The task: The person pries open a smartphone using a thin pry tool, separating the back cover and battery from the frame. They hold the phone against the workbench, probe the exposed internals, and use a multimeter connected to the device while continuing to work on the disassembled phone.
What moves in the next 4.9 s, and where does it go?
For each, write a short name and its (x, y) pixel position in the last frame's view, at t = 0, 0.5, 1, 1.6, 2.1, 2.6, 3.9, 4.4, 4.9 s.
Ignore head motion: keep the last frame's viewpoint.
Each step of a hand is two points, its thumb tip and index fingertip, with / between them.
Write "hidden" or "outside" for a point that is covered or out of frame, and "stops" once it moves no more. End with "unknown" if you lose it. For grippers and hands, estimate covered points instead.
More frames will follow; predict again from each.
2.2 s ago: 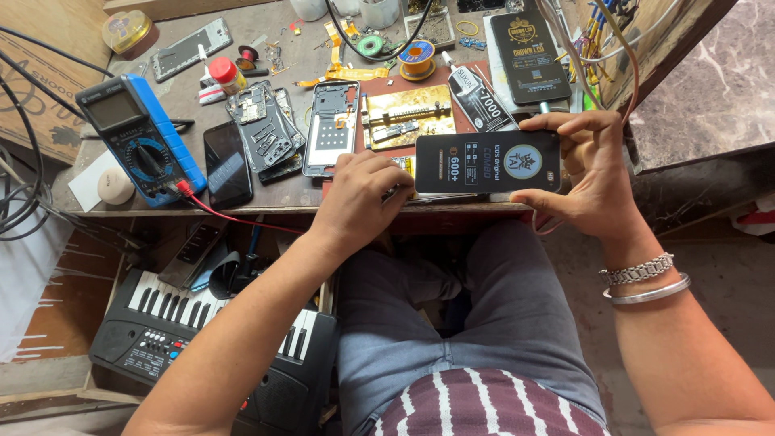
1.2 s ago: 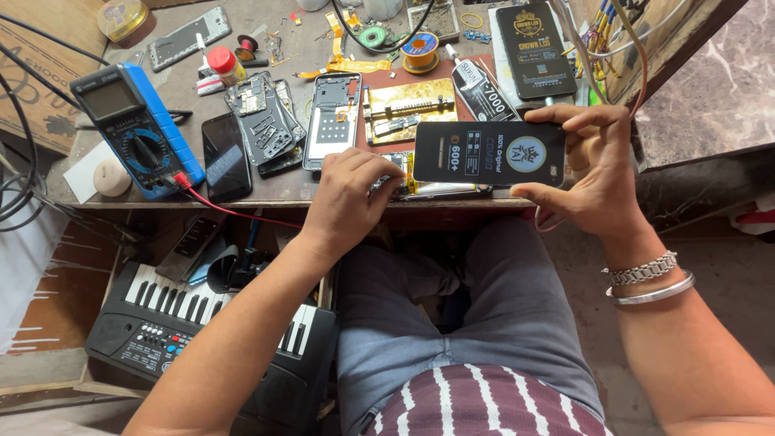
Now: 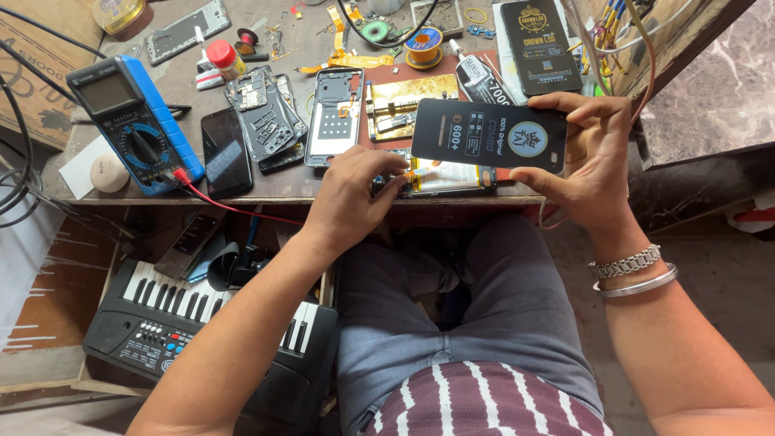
black replacement phone screen with printed film: (489, 134) (489, 137) (488, 138) (488, 156) (485, 157) (481, 159) (481, 162) stops
left hand: (402, 180)/(401, 165) (412, 183)/(408, 176) (404, 184)/(409, 174) (400, 182)/(396, 155) (401, 184)/(398, 170) (402, 183)/(395, 168) (396, 183)/(385, 167) (407, 214)/(392, 179) (406, 219)/(398, 184)
right hand: (518, 178)/(577, 119) (517, 178)/(576, 120) (515, 180)/(573, 121) (517, 186)/(549, 128) (515, 192)/(533, 135) (512, 192)/(517, 140) (408, 182)/(408, 169) (412, 181)/(404, 168) (413, 183)/(410, 174)

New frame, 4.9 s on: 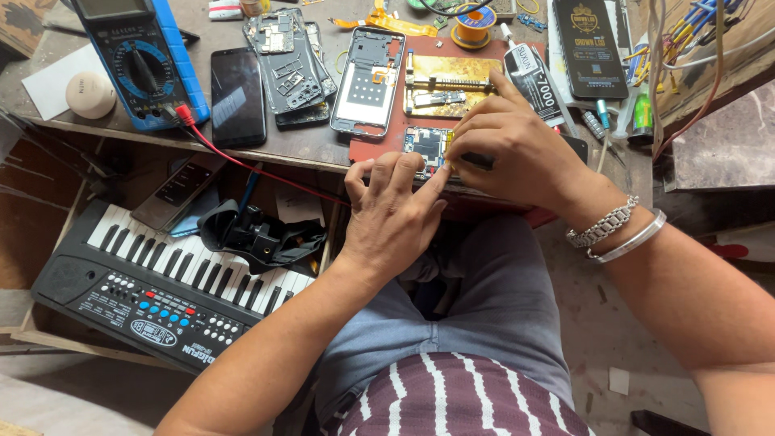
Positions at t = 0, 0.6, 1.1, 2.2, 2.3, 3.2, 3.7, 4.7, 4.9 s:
thin metal tweezers (pry tool): hidden hidden hidden hidden hidden hidden hidden (574, 79) (596, 65)
left hand: (442, 206)/(442, 167) (434, 203)/(429, 169) (424, 196)/(414, 160) (431, 199)/(422, 158) (432, 201)/(424, 163) (439, 201)/(440, 165) (438, 202)/(441, 167) stops
right hand: (456, 168)/(457, 159) (453, 176)/(445, 168) (452, 173)/(444, 167) (451, 183)/(453, 166) (452, 183)/(455, 165) (636, 201)/(640, 197) (626, 174)/(633, 165) (583, 83)/(584, 72) (611, 77)/(623, 62)

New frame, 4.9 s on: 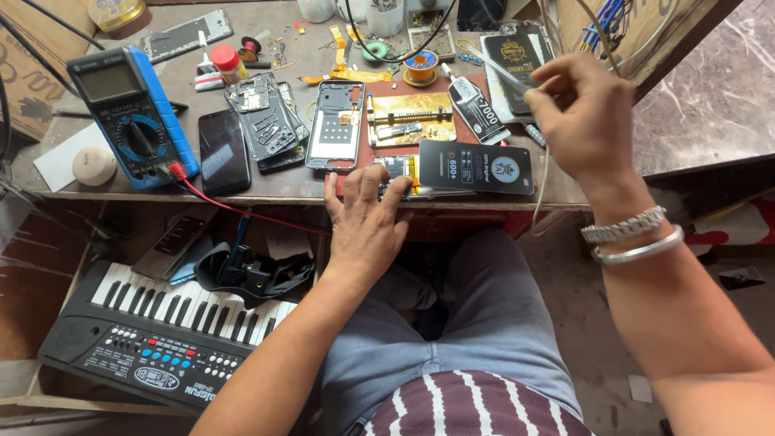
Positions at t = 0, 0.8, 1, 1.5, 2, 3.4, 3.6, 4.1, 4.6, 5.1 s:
thin metal tweezers (pry tool): (518, 82) (496, 217) (467, 231) (444, 225) stops
left hand: (408, 219)/(406, 180) (398, 214)/(407, 183) (397, 220)/(408, 183) (393, 226)/(402, 185) (394, 225)/(400, 182) (393, 221)/(403, 181) (393, 222)/(403, 181) (393, 222)/(403, 180) (393, 222)/(401, 179) (388, 216)/(402, 161)
right hand: (532, 90)/(538, 78) (457, 219)/(451, 205) (439, 224)/(436, 208) (419, 215)/(426, 211) (418, 215)/(427, 213) stops

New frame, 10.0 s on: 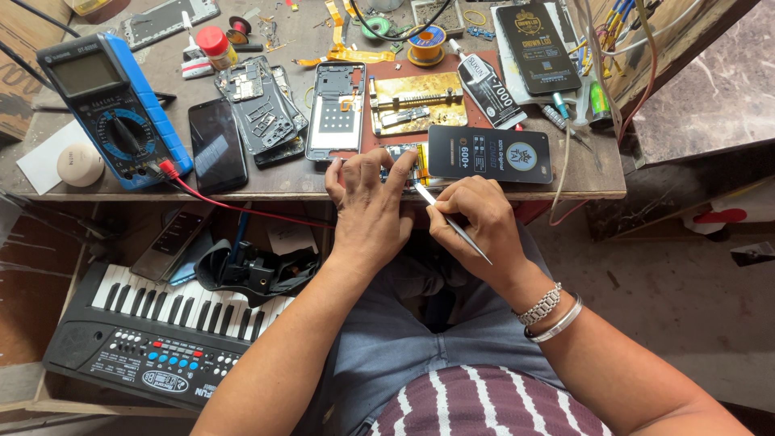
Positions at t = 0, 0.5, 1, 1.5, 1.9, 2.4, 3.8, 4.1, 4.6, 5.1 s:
thin metal tweezers (pry tool): (459, 229) (467, 235) (536, 129) (495, 104) (519, 96) (507, 96) (505, 93) (516, 75) (484, 47) (477, 67)

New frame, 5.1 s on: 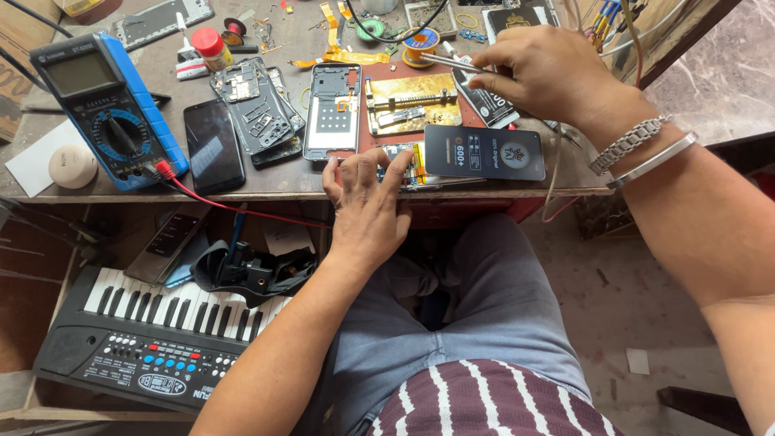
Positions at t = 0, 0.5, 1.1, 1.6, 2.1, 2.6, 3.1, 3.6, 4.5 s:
thin metal tweezers (pry tool): (470, 69) (462, 76) (456, 88) stops
left hand: (399, 209)/(408, 153) (399, 208)/(409, 152) (399, 206)/(409, 151) (423, 210)/(416, 150) (410, 164)/(411, 153) (416, 151)/(410, 148) stops
right hand: (461, 81)/(469, 60) (444, 86)/(440, 66) (470, 79)/(471, 65) (587, 116)/(576, 136) (568, 121)/(567, 136) stops

